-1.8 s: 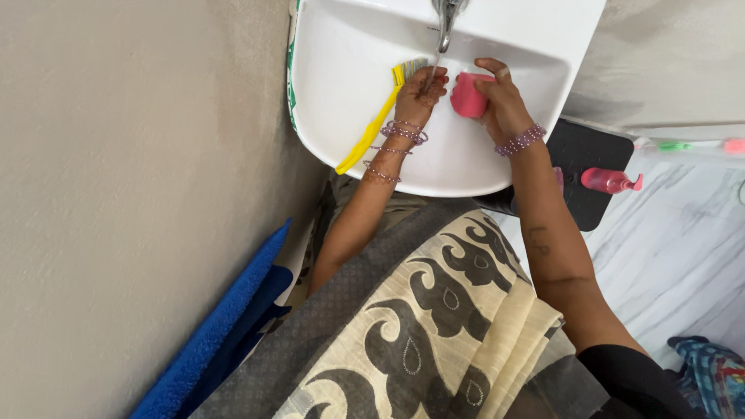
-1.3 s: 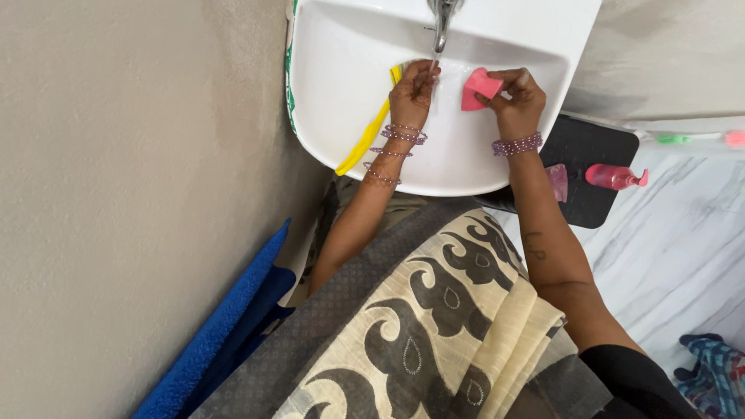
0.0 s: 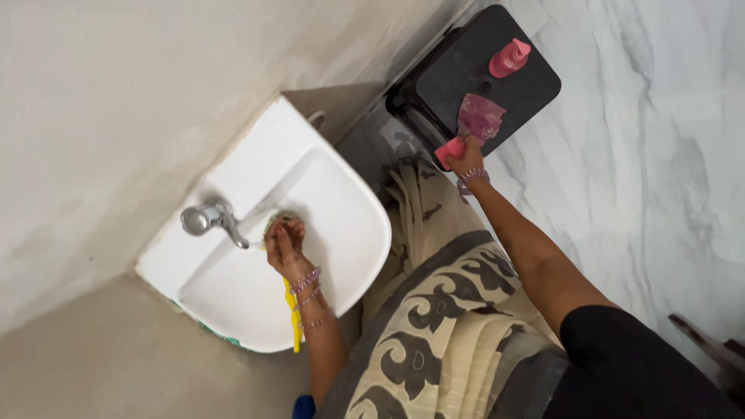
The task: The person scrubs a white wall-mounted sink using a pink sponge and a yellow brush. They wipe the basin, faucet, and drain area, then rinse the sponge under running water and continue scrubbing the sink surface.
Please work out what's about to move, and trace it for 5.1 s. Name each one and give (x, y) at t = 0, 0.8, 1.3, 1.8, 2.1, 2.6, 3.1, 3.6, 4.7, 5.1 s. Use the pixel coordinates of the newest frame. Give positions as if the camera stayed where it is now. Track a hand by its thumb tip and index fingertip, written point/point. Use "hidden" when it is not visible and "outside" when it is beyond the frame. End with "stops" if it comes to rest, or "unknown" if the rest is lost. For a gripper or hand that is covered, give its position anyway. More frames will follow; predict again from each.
pink sponge: (451, 151) (457, 110) (457, 113) (407, 130) (315, 242) (284, 304) (277, 326) (273, 323) (266, 318) (251, 325)
chrome faucet knob: (196, 220) (196, 220) (196, 220) (196, 220) (196, 220) (196, 220) (196, 220) (200, 218) (199, 222) (209, 232)
left hand: (278, 229)/(279, 219) (284, 228)/(286, 221) (290, 224)/(294, 219) (304, 225)/(304, 215) (311, 248)/(309, 241) (299, 321)/(260, 303) (293, 334)/(253, 316) (289, 330)/(246, 314) (281, 329)/(244, 314) (267, 332)/(225, 321)
right hand: (443, 153)/(460, 133) (454, 118)/(458, 101) (448, 121)/(462, 102) (413, 148)/(425, 126) (332, 256)/(319, 231) (304, 314)/(278, 304) (236, 282)/(206, 281) (217, 238)/(187, 229) (202, 256)/(191, 224) (306, 278)/(307, 272)

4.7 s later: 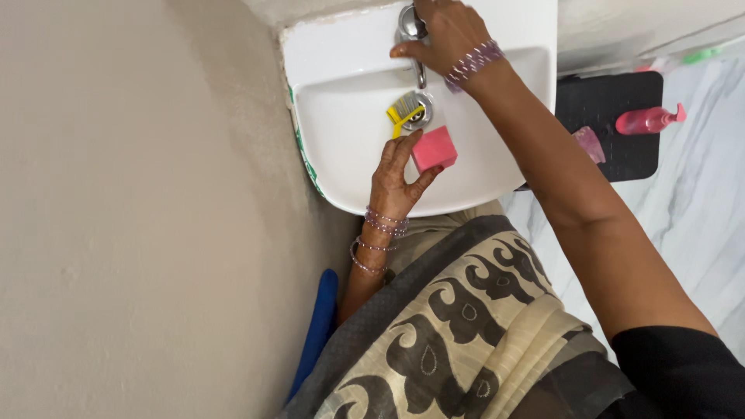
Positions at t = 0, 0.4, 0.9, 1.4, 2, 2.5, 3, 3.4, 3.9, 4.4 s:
pink sponge: (434, 149) (415, 147) (424, 147) (434, 148) (597, 158) (585, 152) (561, 149) (559, 142) (561, 139) (592, 96)
left hand: (438, 168)/(417, 131) (422, 163)/(395, 125) (427, 163)/(405, 126) (441, 164)/(430, 125) (586, 177)/(618, 135) (572, 163)/(579, 137) (554, 158)/(558, 136) (550, 156)/(549, 132) (553, 155)/(551, 134) (586, 136)/(593, 125)
right hand: (400, 54)/(421, 13) (473, 142)/(475, 139) (459, 167)/(458, 154) (450, 171)/(456, 127) (601, 172)/(636, 132) (596, 168)/(614, 142) (562, 161)/(574, 148) (563, 161)/(572, 144) (568, 157)/(577, 139) (595, 136)/(597, 130)

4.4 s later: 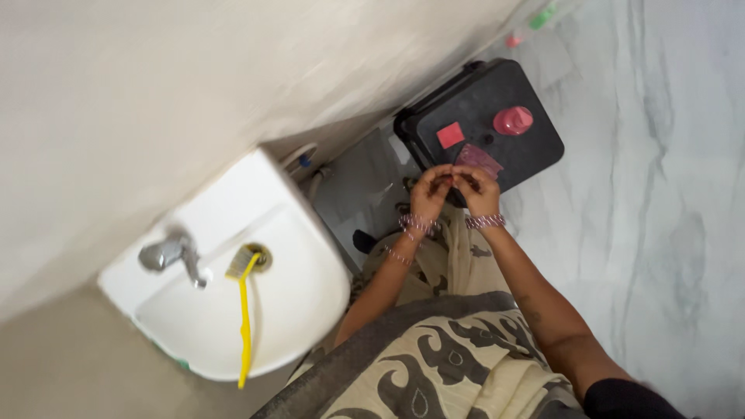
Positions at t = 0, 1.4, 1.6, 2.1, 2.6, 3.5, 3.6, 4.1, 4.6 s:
yellow scrub brush: (246, 315) (226, 303) (230, 302) (257, 284) (249, 272) (255, 288) (242, 291) (245, 297) (253, 299)
left hand: (449, 182)/(449, 168) (236, 313)/(216, 299) (246, 318)/(211, 296) (254, 314)/(220, 290) (216, 306)/(198, 293) (203, 312)/(188, 302) (198, 313)/(181, 306) stops
right hand: (456, 180)/(455, 172) (239, 325)/(235, 318) (242, 314)/(248, 300) (257, 284)/(255, 266) (236, 284)/(229, 268) (239, 303)/(230, 291) (230, 306)/(221, 294) (231, 313)/(222, 300) (237, 316)/(229, 305)

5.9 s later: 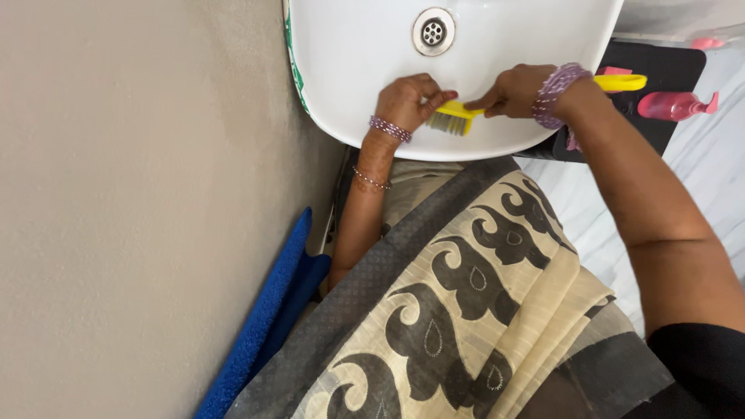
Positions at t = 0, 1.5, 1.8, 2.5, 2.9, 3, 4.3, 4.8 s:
yellow scrub brush: (530, 98) (427, 92) (490, 105) (473, 102) (435, 74) (469, 93) (494, 39) (513, 55)
left hand: (450, 92)/(434, 99) (424, 57)/(412, 76) (426, 57)/(415, 77) (422, 55)/(413, 67) (416, 53)/(411, 52) (418, 53)/(414, 53) (413, 67)/(419, 56) (426, 84)/(438, 55)
right hand: (484, 114)/(461, 109) (420, 104)/(417, 105) (449, 114)/(426, 110) (447, 100)/(424, 91) (426, 75)/(419, 72) (449, 90)/(427, 79) (476, 36)/(452, 7) (492, 53)/(470, 31)

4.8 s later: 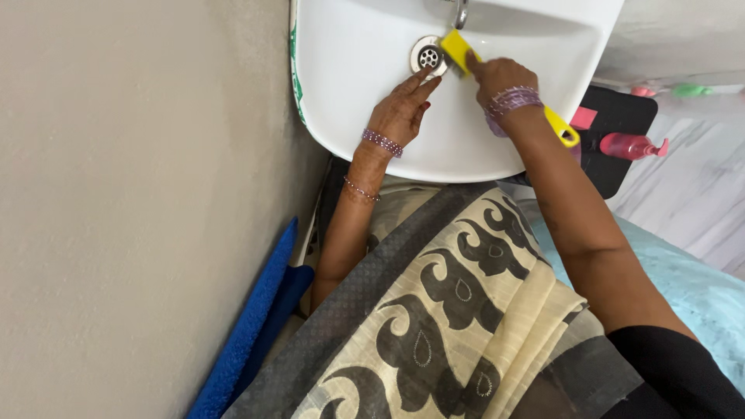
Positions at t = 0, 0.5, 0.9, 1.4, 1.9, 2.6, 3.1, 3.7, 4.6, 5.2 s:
yellow scrub brush: (504, 85) (535, 108) (555, 121) (581, 137) (573, 165) (617, 129) (581, 158) (534, 151) (407, 127) (386, 83)
left hand: (424, 104)/(438, 78) (426, 109)/(437, 90) (428, 111)/(436, 94) (427, 113)/(435, 96) (427, 114)/(435, 97) (427, 116)/(434, 100) (423, 109)/(431, 95) (419, 101)/(429, 87) (364, 92)/(359, 69) (353, 94)/(347, 64)
right hand: (485, 81)/(466, 60) (511, 96)/(489, 77) (520, 112)/(503, 104) (536, 125)/(525, 120) (531, 161)/(510, 146) (559, 100)/(567, 109) (528, 161)/(507, 147) (484, 161)/(463, 153) (388, 127)/(371, 108) (366, 69)/(362, 54)

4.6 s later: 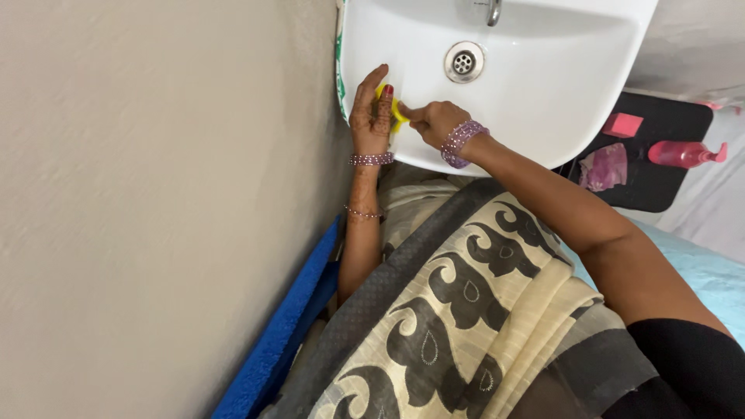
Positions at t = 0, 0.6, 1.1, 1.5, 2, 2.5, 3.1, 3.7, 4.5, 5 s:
yellow scrub brush: (432, 126) (412, 84) (410, 68) (418, 90) (452, 107) (434, 104) (501, 77) (474, 74) (465, 69) (529, 83)
left hand: (389, 90)/(385, 69) (378, 92)/(374, 65) (376, 89)/(385, 88) (378, 88)/(388, 86) (379, 88)/(389, 87) (380, 91)/(388, 88) (383, 93)/(390, 92) stops
right hand: (413, 126)/(397, 108) (394, 71)/(390, 57) (388, 55)/(383, 35) (396, 81)/(385, 59) (428, 99)/(413, 79) (407, 100)/(409, 94) (469, 60)/(474, 55) (445, 58)/(454, 57) (436, 53)/(444, 61) (494, 58)/(502, 68)

